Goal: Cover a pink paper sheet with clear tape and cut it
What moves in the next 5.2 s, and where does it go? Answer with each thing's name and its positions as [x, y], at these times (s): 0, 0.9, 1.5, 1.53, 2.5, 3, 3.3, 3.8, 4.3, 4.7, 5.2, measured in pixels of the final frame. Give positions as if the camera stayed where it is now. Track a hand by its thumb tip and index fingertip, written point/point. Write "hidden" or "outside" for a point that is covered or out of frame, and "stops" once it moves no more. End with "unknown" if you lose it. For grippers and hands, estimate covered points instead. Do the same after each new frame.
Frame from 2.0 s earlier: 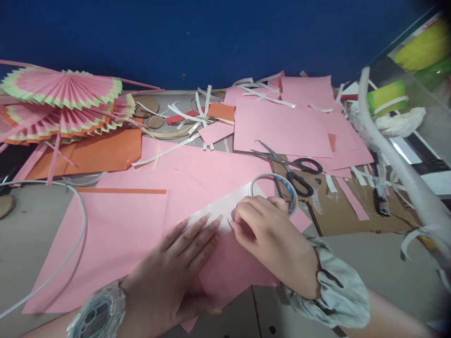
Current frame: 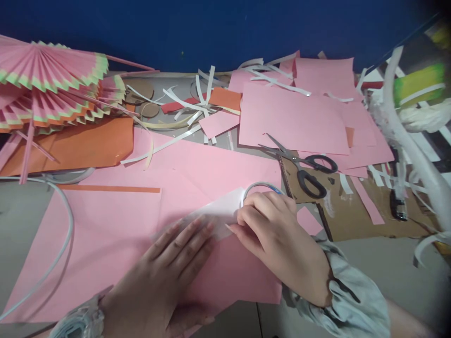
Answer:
pink paper sheet with a glossy white band: [221, 261] [221, 261] [220, 262] [219, 263] [218, 266] [208, 264] [207, 264] [210, 264] [214, 268] stops
thin roll of tape: [263, 202] [264, 201] [265, 203] [265, 203] [270, 200] [275, 206] [277, 207] [283, 207] stops
left hand: [212, 312]/[214, 241] [212, 313]/[215, 242] [212, 328]/[211, 250] [214, 330]/[211, 251] [228, 299]/[220, 230] [225, 294]/[211, 229] [221, 293]/[209, 230] [218, 292]/[215, 226] [220, 304]/[219, 236] [220, 305]/[218, 237] [220, 307]/[217, 239]
right hand: [235, 220]/[245, 227] [235, 220]/[243, 225] [235, 218]/[242, 225] [235, 218]/[241, 224] [259, 223]/[265, 226] [258, 225]/[264, 232] [247, 226]/[248, 213] [239, 221]/[240, 223] [234, 222]/[245, 229] stops

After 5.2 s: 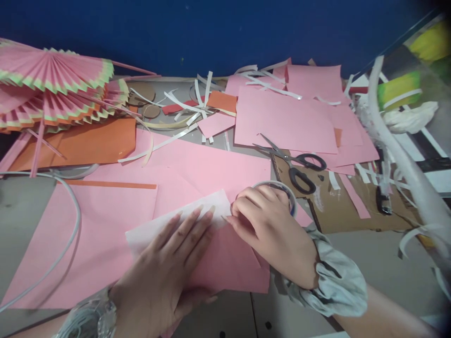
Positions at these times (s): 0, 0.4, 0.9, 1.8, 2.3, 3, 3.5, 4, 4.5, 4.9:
pink paper sheet with a glossy white band: [210, 257] [212, 258] [211, 259] [211, 260] [210, 260] [210, 259] [208, 263] [209, 267] [207, 270] [201, 272]
left hand: [216, 294]/[213, 231] [224, 290]/[224, 224] [221, 290]/[225, 228] [220, 289]/[226, 228] [221, 287]/[227, 227] [224, 291]/[223, 225] [231, 291]/[235, 220] [238, 243]/[228, 196] [234, 224]/[237, 203] [237, 232]/[233, 216]
right hand: [232, 213]/[239, 220] [234, 215]/[239, 219] [239, 210]/[247, 215] [240, 208]/[246, 211] [241, 206]/[247, 211] [241, 205]/[247, 209] [238, 207]/[245, 209] [243, 213]/[252, 215] [244, 212]/[243, 211] [244, 224]/[248, 228]

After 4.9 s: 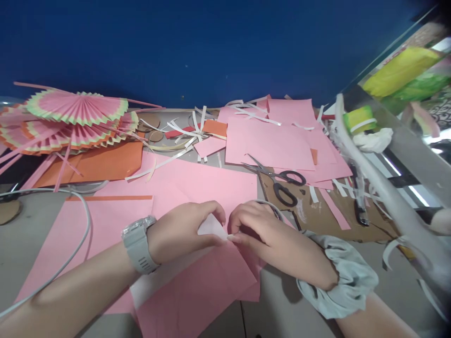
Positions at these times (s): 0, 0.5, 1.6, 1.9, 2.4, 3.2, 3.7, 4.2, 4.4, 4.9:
black-handled scissors: [274, 176] [274, 176] [274, 176] [274, 176] [305, 188] [264, 260] [249, 251] stops
left hand: [226, 240]/[224, 226] [226, 245]/[222, 241] [227, 242]/[223, 238] [222, 242]/[225, 211] [226, 244]/[213, 227] [224, 247]/[220, 196] [226, 246]/[222, 192] [226, 247]/[223, 194] stops
right hand: [233, 233]/[237, 237] [231, 229]/[237, 238] [235, 219]/[228, 224] [284, 190]/[283, 174] [313, 206]/[307, 205] [271, 296]/[270, 281] [263, 277]/[250, 267] [259, 283]/[256, 273] [258, 279]/[250, 272] [255, 273]/[248, 270]

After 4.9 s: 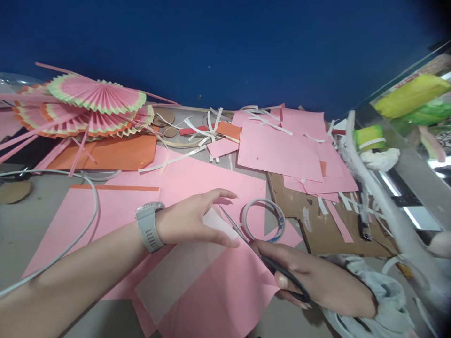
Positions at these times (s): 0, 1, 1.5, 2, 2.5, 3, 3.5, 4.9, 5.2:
pink paper sheet with a glossy white band: [209, 280] [207, 282] [201, 285] [196, 286] [190, 306] [206, 273] [207, 263] [224, 258] [225, 249]
thin roll of tape: [263, 222] [263, 222] [263, 222] [263, 222] [263, 222] [263, 222] [266, 220] [285, 235] [287, 243]
black-handled scissors: [257, 253] [257, 256] [269, 224] [278, 198] [286, 177] stops
left hand: [240, 247]/[237, 197] [238, 251]/[239, 200] [228, 247]/[237, 224] [221, 246]/[213, 235] [222, 269]/[209, 250] [220, 237]/[225, 211] [253, 292]/[262, 282] [189, 238]/[178, 248] [194, 243]/[184, 246]

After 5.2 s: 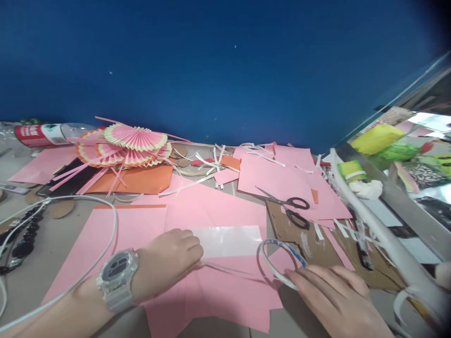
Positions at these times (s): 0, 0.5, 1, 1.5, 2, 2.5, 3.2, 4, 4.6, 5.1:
pink paper sheet with a glossy white band: [230, 269] [227, 270] [219, 270] [212, 274] [217, 269] [218, 278] [224, 291] [224, 293] [225, 295] [225, 298]
thin roll of tape: [285, 263] [289, 263] [278, 242] stops
left hand: [203, 261]/[193, 265] [199, 258]/[194, 262] [203, 266]/[193, 264] [196, 253]/[191, 263] [188, 284]/[205, 250] [197, 300]/[217, 268] outside/[224, 279] outside/[205, 274] outside/[203, 271] outside/[209, 277]
right hand: [309, 286]/[286, 276] [290, 291]/[281, 286] [237, 257]/[232, 246] [205, 263]/[209, 268] [226, 251]/[225, 260] [217, 260]/[221, 271] [215, 264]/[220, 276] stops

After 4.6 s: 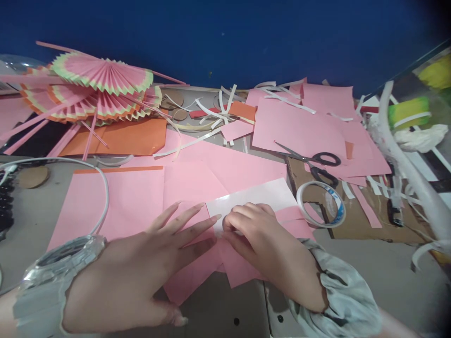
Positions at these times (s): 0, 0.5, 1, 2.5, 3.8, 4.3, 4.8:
pink paper sheet with a glossy white band: [240, 258] [239, 260] [245, 245] [242, 249] [245, 244] stops
left hand: [182, 307]/[213, 237] [212, 300]/[219, 240] [232, 318]/[220, 235] [214, 320]/[227, 240] [220, 304]/[230, 234] [218, 317]/[229, 232] [219, 332]/[224, 234]
right hand: [227, 229]/[233, 239] [229, 230]/[234, 240] [233, 227]/[236, 237] [239, 225]/[246, 234] [247, 219]/[253, 228] [248, 219]/[254, 228] [249, 221]/[250, 227]

